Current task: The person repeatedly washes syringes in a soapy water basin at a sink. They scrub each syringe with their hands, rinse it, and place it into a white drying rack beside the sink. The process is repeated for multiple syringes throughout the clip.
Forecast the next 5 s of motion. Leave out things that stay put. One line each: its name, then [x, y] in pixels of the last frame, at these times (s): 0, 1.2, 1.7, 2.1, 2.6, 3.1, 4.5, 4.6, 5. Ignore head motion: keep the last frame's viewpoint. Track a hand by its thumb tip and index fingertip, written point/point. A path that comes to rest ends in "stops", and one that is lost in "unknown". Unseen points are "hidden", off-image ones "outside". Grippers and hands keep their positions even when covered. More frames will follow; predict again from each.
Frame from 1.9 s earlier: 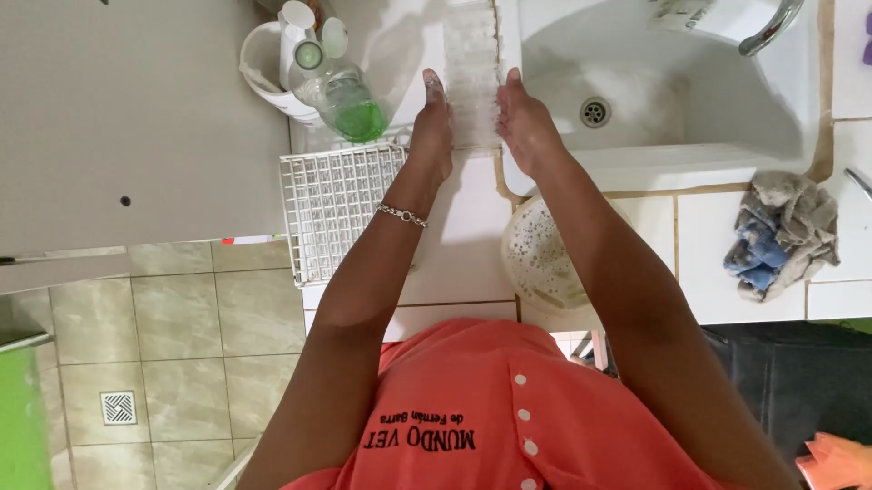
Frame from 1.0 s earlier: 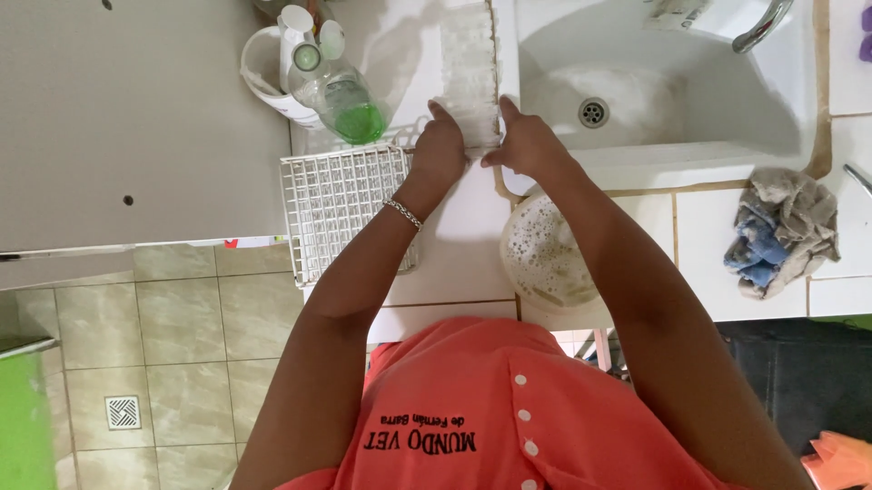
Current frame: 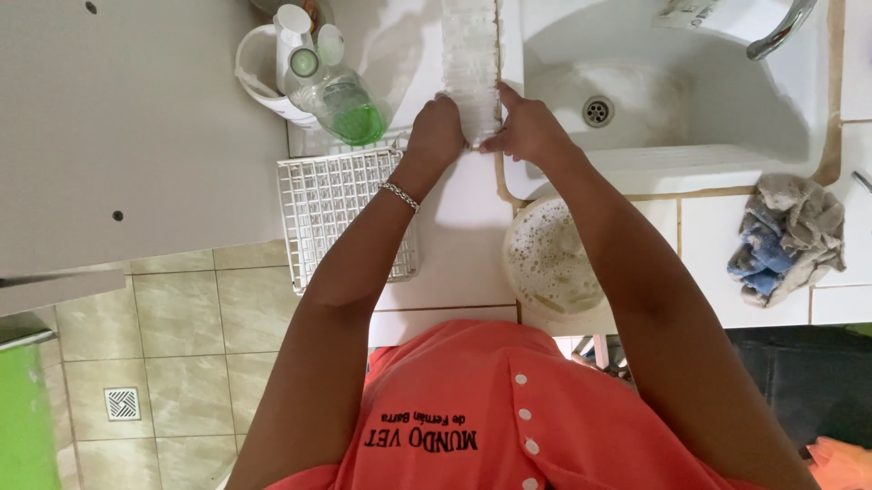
translucent plastic tube rack: [471, 72] [474, 74] [511, 166] stops
thin wire brush with black tip: hidden hidden hidden [636, 306] [694, 337] [684, 312] [648, 291] [667, 284] [636, 262]
left hand: [459, 143]/[449, 116] [450, 144]/[451, 87] [549, 253]/[559, 242] [545, 242]/[550, 239] [556, 253]/[572, 246] [568, 246]/[584, 245] [568, 252]/[582, 245] [555, 249]/[579, 240] [563, 258]/[563, 245]
right hand: [482, 153]/[497, 84] [515, 160]/[537, 85] [631, 275]/[625, 251] [636, 287]/[638, 281] [725, 299]/[733, 297] [714, 279]/[720, 277] [666, 253]/[675, 256] [707, 247]/[721, 255] [630, 243]/[644, 235]

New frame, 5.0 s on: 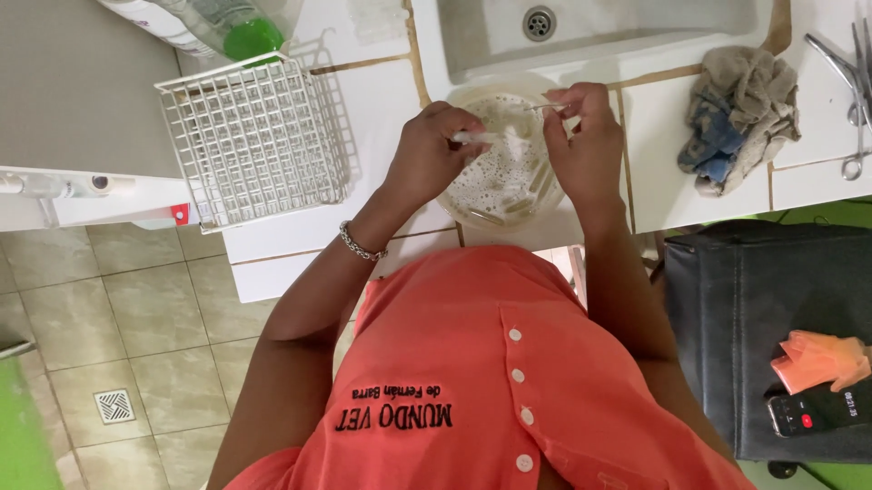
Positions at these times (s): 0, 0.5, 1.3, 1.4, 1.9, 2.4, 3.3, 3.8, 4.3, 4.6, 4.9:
thin wire brush with black tip: [537, 108] [538, 121] [538, 121] [538, 121] [538, 121] [538, 121] [538, 121] [538, 129] [537, 136] [560, 137] [556, 158]
white gauze wad: [514, 143] [503, 149] [528, 111] [525, 112] [521, 148] [508, 154] stops
small clear tube: [476, 137] [477, 124] [510, 129] [510, 129] [510, 146] hidden hidden hidden hidden hidden hidden
left hand: [484, 147]/[480, 130] [480, 132]/[487, 131] [503, 144]/[523, 127] [501, 146]/[519, 130] [504, 151]/[514, 138] [367, 21]/[387, 19] [383, 20]/[366, 12] [479, 158]/[482, 153] [474, 151]/[474, 158] [471, 158]/[472, 163] [466, 157]/[464, 165]
right hand: [550, 113]/[562, 99] [512, 147]/[504, 138] [523, 115]/[521, 98] [520, 116]/[522, 98] [522, 157]/[519, 129] [532, 161]/[519, 144] [555, 140]/[550, 122] [543, 127]/[549, 130] [560, 146]/[564, 141] [581, 145]/[588, 144] [581, 151]/[587, 145]

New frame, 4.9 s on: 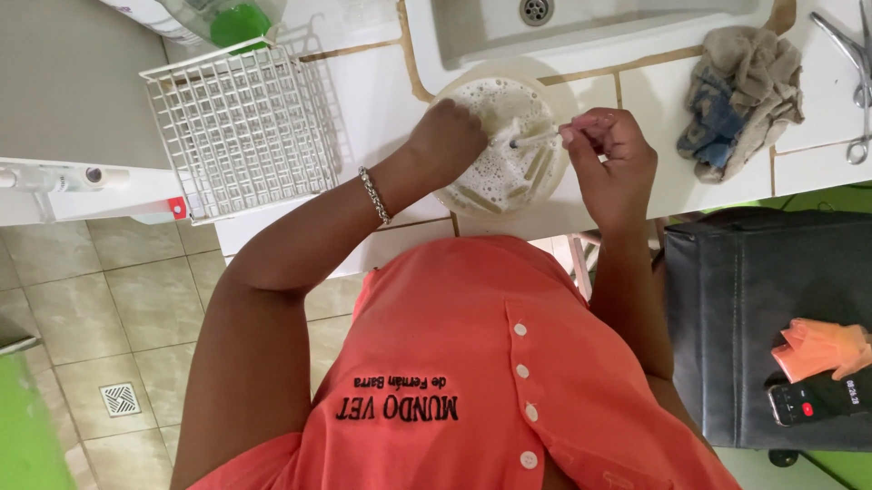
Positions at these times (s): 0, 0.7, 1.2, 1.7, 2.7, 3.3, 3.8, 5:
thin wire brush with black tip: [545, 136] [546, 135] [565, 124] [551, 126] [522, 120] [522, 119] [529, 109] hidden
white gauze wad: [503, 137] [503, 137] hidden hidden hidden hidden hidden [495, 115]
small clear tube: hidden hidden [505, 126] [496, 131] [498, 126] [497, 127] [465, 134] [478, 125]
left hand: [460, 142]/[457, 151] [466, 134]/[466, 138] [472, 137]/[490, 126] [480, 140]/[506, 129] [483, 141]/[500, 126] [482, 138]/[499, 127] [474, 146]/[472, 134] [475, 138]/[485, 126]
right hand: [574, 131]/[580, 125] [572, 127]/[576, 124] [611, 114]/[614, 116] [601, 109]/[604, 112] [525, 112]/[548, 107] [535, 109]/[555, 107] [532, 111]/[563, 84] [514, 110]/[510, 102]

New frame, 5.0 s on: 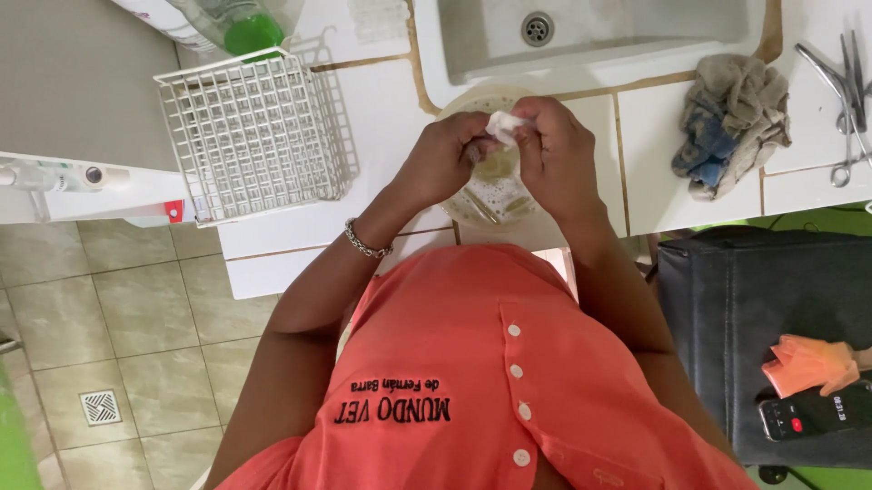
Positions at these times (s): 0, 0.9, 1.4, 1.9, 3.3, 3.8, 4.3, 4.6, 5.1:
white gauze wad: [504, 127] [499, 142] [504, 132] [502, 129] [534, 151] stops
small clear tube: [486, 136] [457, 59] hidden hidden hidden hidden hidden hidden hidden
left hand: [482, 149]/[492, 138] [426, 68]/[441, 59] [368, 1]/[366, 2] [479, 116]/[482, 116] [475, 114]/[487, 102] [477, 124]/[476, 110] [481, 125]/[482, 114] [480, 126]/[484, 116] [469, 117]/[474, 107]
right hand: [523, 122]/[519, 114] [518, 159]/[511, 150] [517, 159]/[509, 151] [505, 159]/[503, 140] [538, 145]/[531, 129] [501, 142]/[491, 132] [552, 142]/[528, 120] [544, 132]/[538, 130] [560, 129]/[563, 121]

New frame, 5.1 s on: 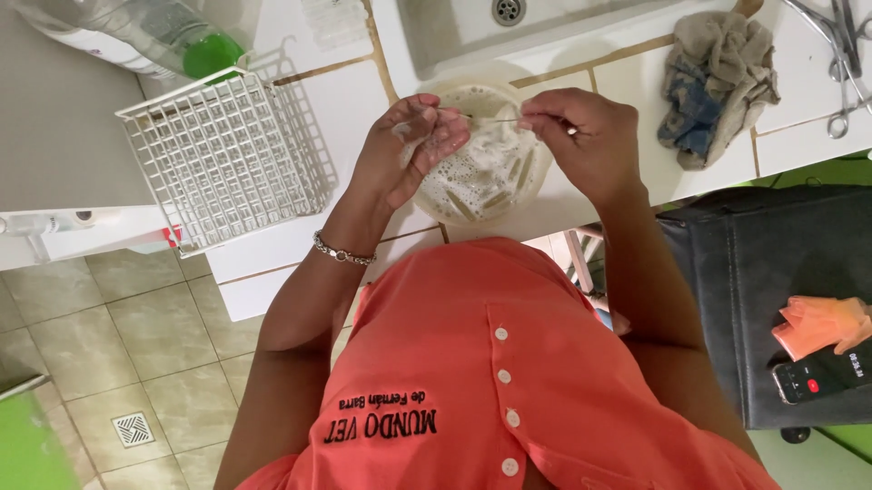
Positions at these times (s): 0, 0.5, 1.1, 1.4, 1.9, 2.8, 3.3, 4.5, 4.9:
thin wire brush with black tip: [501, 120] [520, 113] [528, 113] [495, 120] [498, 124] hidden hidden hidden hidden
white gauze wad: [496, 142] [496, 142] [496, 142] hidden hidden [477, 145] [485, 109] [481, 144] [482, 144]
small clear tube: [447, 116] [445, 108] [451, 115] [467, 112] [469, 114] [449, 116] [461, 124] hidden hidden
left hand: [431, 116]/[435, 105] [432, 112]/[434, 104] [443, 112]/[446, 107] [456, 107]/[457, 107] [460, 107]/[462, 105] [451, 127]/[459, 119] [463, 139]/[475, 120] [333, 44]/[350, 38] [321, 58]/[334, 35]
right hand: [524, 118]/[526, 109] [580, 101]/[589, 112] [593, 97]/[606, 109] [526, 124]/[525, 127] [526, 133]/[528, 135] [481, 157]/[497, 122] [477, 133]/[475, 95] [486, 148]/[479, 139] [487, 147]/[480, 138]

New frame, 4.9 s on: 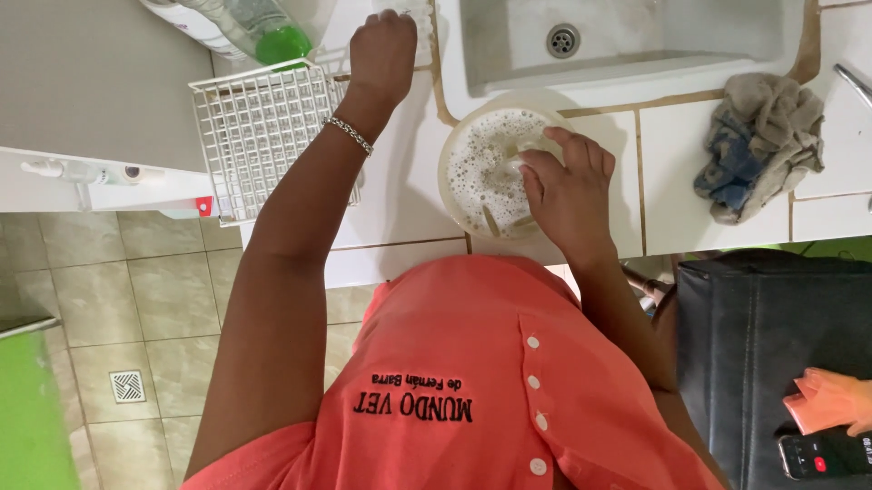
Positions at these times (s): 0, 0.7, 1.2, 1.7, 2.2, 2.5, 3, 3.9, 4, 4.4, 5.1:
thin wire brush with black tip: hidden hidden hidden hidden [594, 209] [573, 208] [527, 225] [487, 153] [499, 145] [469, 187] [469, 187]
white gauze wad: [520, 165] [531, 157] [531, 157] [531, 157] [531, 157] [531, 157] [531, 157] [531, 157] [531, 157] [531, 157] [517, 138]
small clear tube: hidden hidden hidden hidden [504, 166] [499, 160] [491, 152] [502, 141] [494, 134] [480, 126] [490, 137]
left hand: [382, 61]/[398, 42] [488, 168]/[491, 154] [488, 161]/[493, 159] [485, 195]/[488, 189] [504, 176]/[499, 156] [508, 162]/[510, 152] [470, 145]/[483, 138] [482, 134]/[494, 129] [474, 123]/[488, 119] [472, 130]/[481, 112] [485, 144]/[512, 116]
right hand: [528, 168]/[523, 158] [533, 190]/[545, 175] [589, 189]/[575, 207] [570, 206]/[568, 198] [565, 201]/[558, 188] [599, 192]/[585, 184] [600, 199]/[585, 195] [544, 160]/[534, 158] [586, 161]/[577, 158] [540, 163]/[557, 130] [520, 145]/[503, 127]

